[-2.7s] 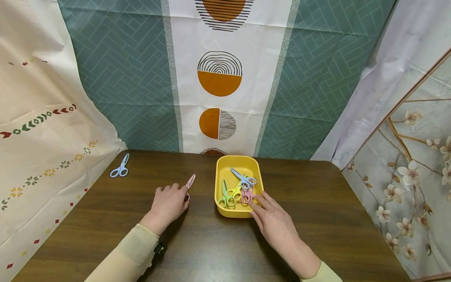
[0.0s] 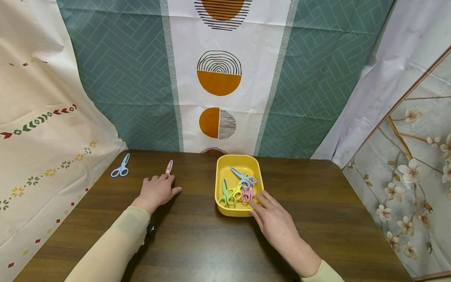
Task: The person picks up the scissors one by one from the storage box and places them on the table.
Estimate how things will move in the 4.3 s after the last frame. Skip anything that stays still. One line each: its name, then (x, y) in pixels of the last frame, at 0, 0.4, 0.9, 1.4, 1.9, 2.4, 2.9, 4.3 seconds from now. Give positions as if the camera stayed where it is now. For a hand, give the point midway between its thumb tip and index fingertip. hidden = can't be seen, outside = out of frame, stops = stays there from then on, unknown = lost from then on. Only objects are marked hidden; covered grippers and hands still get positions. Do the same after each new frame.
pink scissors: (168, 171) (162, 168) (153, 166) (147, 165) (143, 164) (141, 164) stops
left hand: (174, 184) (168, 180) (161, 178) (155, 176) (151, 175) (148, 174) (146, 175) (145, 175)

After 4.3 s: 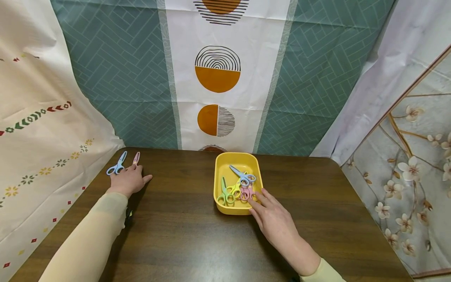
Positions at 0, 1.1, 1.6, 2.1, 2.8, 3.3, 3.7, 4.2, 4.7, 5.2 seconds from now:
green scissors: (225, 193) (225, 193) (225, 193) (225, 193) (225, 193) (225, 193) (225, 193) (224, 188) (223, 183) (224, 181)
left hand: (142, 173) (158, 165) (171, 165) (186, 167) (209, 175) (222, 184) (228, 189) (230, 196) (230, 199) (231, 200)

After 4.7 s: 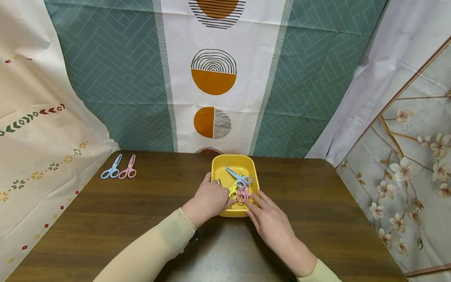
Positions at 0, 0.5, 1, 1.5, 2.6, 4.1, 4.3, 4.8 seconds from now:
green scissors: (220, 185) (220, 184) (224, 182) (229, 182) (230, 180) (193, 169) (188, 170) (181, 173)
left hand: (226, 202) (228, 203) (231, 201) (230, 198) (227, 196) (191, 182) (187, 182) (180, 184)

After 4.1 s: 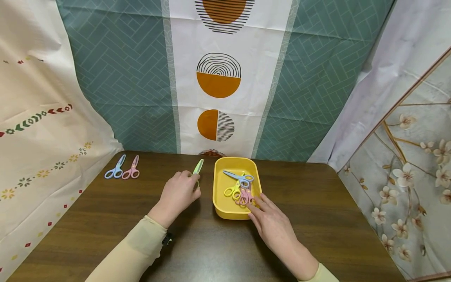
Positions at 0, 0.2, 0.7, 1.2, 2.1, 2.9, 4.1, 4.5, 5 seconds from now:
green scissors: (197, 171) (192, 172) (184, 174) (181, 175) (179, 178) (178, 179) (174, 176) (168, 173) (162, 168)
left hand: (194, 184) (190, 184) (182, 185) (178, 188) (178, 192) (182, 196) (178, 193) (172, 188) (166, 185)

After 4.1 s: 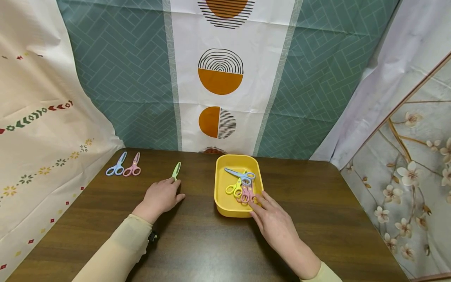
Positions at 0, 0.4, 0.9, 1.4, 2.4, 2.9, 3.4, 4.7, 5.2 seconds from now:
green scissors: (175, 174) (169, 170) (163, 166) (157, 164) (152, 162) (151, 162) (152, 162) (150, 166) (150, 166)
left hand: (179, 190) (174, 186) (168, 182) (163, 178) (158, 176) (157, 176) (157, 176) (175, 170) (185, 172)

